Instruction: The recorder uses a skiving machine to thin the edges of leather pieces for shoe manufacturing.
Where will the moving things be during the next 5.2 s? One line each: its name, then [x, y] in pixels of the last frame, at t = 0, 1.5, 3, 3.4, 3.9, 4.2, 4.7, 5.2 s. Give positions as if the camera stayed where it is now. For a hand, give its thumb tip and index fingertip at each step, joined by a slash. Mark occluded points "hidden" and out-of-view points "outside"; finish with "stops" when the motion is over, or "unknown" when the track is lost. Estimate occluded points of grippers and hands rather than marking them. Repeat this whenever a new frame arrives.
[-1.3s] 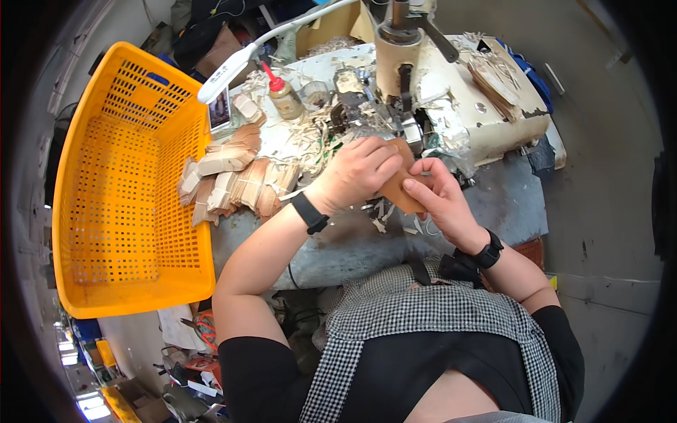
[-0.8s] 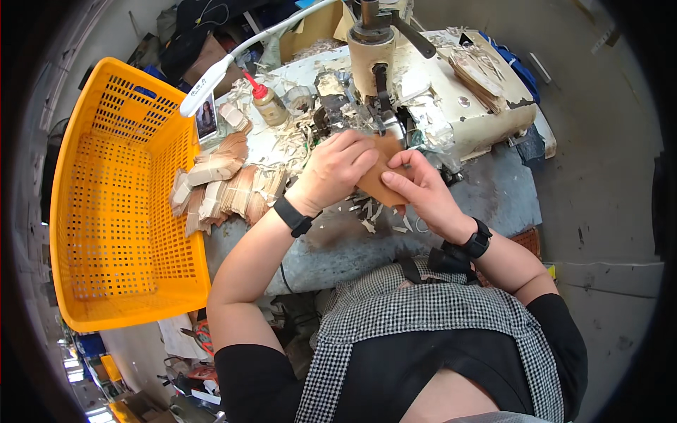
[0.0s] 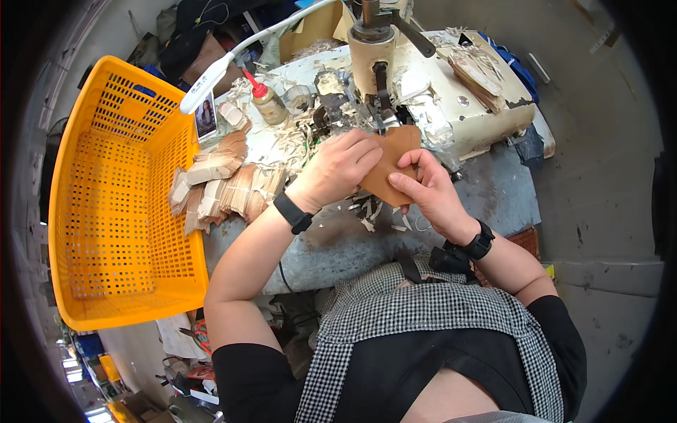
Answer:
right hand: [393, 174]/[401, 166] [399, 175]/[407, 162] [401, 173]/[411, 158] [400, 173]/[413, 158] stops

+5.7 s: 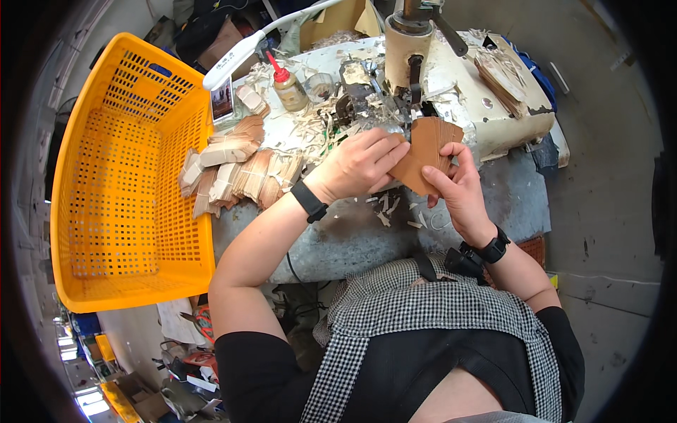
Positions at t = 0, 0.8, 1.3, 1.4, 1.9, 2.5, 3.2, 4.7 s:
stack of brown leather pieces: [426, 154] [425, 152] [427, 151] [428, 150] [412, 213] [410, 219] [404, 245] [380, 195]
left hand: [382, 165]/[405, 146] [379, 156]/[401, 141] [384, 159]/[401, 144] [384, 154]/[400, 141] [398, 221]/[423, 181] [391, 232]/[400, 208] [397, 253]/[404, 230] [365, 181]/[362, 194]
right hand: [427, 167]/[440, 153] [427, 164]/[441, 151] [426, 168]/[441, 153] [426, 167]/[441, 153] [427, 231]/[423, 207] [422, 233]/[410, 208] [427, 238]/[422, 223] [436, 113]/[436, 105]

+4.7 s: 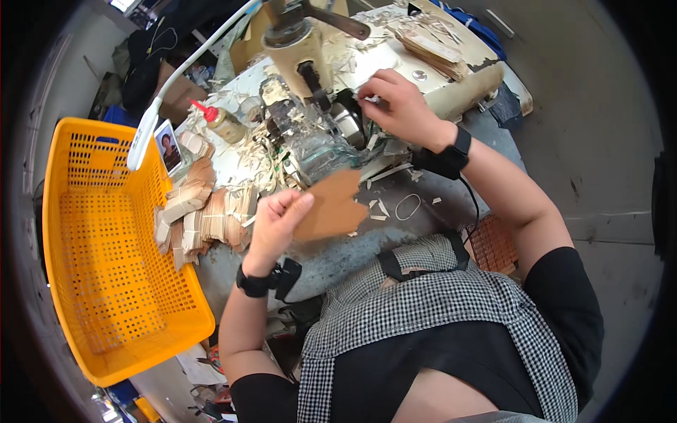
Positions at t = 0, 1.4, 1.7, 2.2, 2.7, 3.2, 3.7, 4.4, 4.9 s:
stack of brown leather pieces: [329, 207] [317, 171] [320, 173] [325, 171] [329, 169] [328, 169] [326, 169] [316, 178] [316, 173]
left hand: [310, 199]/[311, 212] [307, 151]/[307, 160] [310, 158]/[307, 167] [321, 151]/[314, 161] [320, 149]/[315, 160] [319, 150]/[314, 162] [318, 156]/[314, 160] [304, 166]/[304, 169] [301, 158]/[300, 166]
right hand: [364, 104]/[361, 97] [367, 141]/[367, 119] [372, 131]/[366, 114] [376, 129]/[363, 113] [373, 130]/[363, 116] [372, 132]/[365, 118] [371, 131]/[364, 116] [366, 142]/[355, 131] [371, 117]/[374, 105]

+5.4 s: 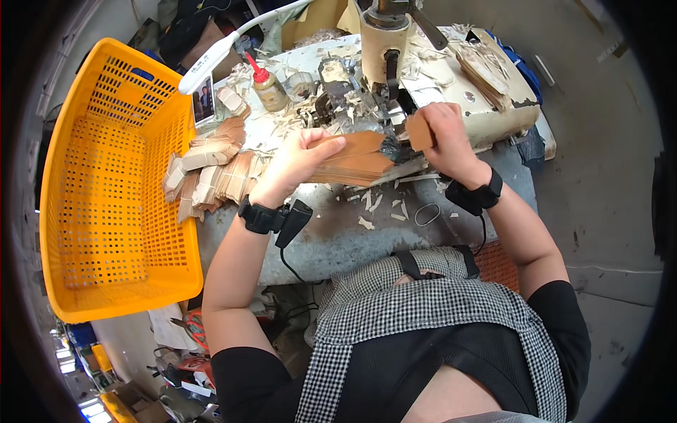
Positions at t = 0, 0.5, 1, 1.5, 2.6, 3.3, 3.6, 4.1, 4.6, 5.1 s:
stack of brown leather pieces: [353, 160] [356, 161] [355, 160] [356, 162] [360, 153] [360, 158] [373, 152] stops
left hand: [344, 142]/[341, 150] [344, 144]/[344, 150] [345, 145]/[346, 150] [346, 146]/[347, 150] [353, 135]/[347, 143] [355, 138]/[350, 145] [363, 136]/[356, 143] stops
right hand: [424, 134]/[419, 119] [415, 140]/[410, 125] [412, 147]/[405, 135] [417, 148]/[408, 131] [408, 140]/[416, 119] [414, 138]/[426, 114] stops

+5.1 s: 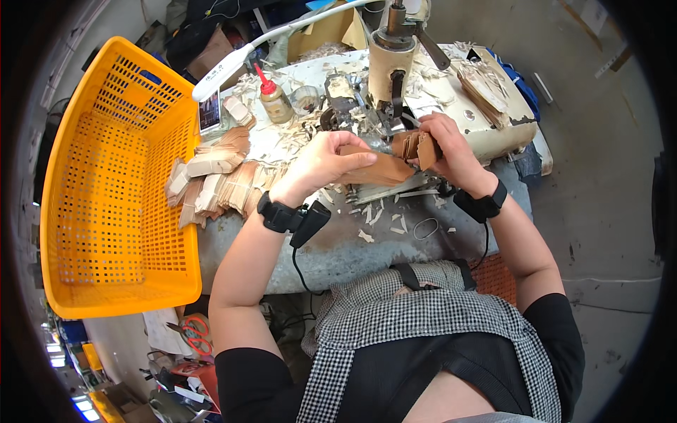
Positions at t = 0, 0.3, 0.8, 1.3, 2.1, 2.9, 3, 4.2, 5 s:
stack of brown leather pieces: [378, 168] [374, 167] [375, 166] [373, 167] [364, 171] [372, 172] [372, 172] [424, 153] [427, 150]
left hand: [369, 154]/[361, 159] [366, 153]/[357, 159] [368, 152]/[359, 157] [367, 155]/[356, 162] [362, 156]/[351, 164] [369, 155]/[361, 160] [369, 156]/[361, 161] [365, 148]/[360, 150] [355, 151]/[353, 146]

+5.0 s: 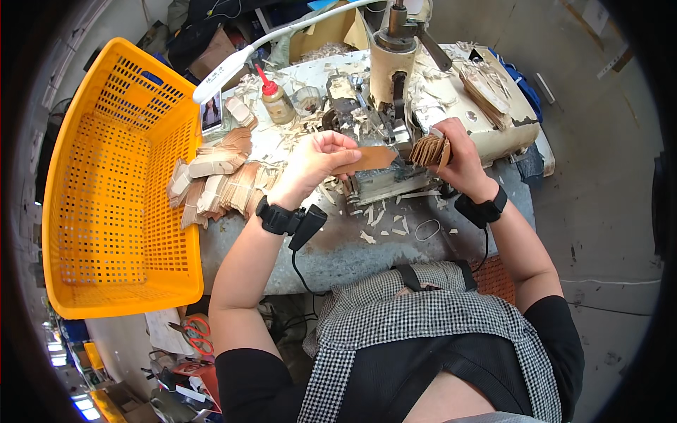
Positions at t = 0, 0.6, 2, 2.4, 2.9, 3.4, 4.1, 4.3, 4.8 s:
stack of brown leather pieces: [429, 151] [430, 153] [434, 154] [429, 153] [416, 148] [395, 169] [360, 211] [350, 222] [322, 256]
left hand: [357, 153]/[355, 148] [360, 154]/[356, 150] [356, 152]/[351, 147] [363, 144]/[356, 141] [417, 194]/[404, 159] [398, 177]/[397, 157] [362, 207]/[372, 192] [348, 235]/[350, 212] [324, 270]/[312, 249]
right hand: [432, 161]/[433, 131] [433, 162]/[433, 134] [433, 163]/[435, 132] [429, 161]/[429, 131] [417, 172]/[427, 138] [399, 191]/[406, 147] [426, 195]/[426, 181] [384, 241]/[372, 206] [345, 257]/[318, 239]

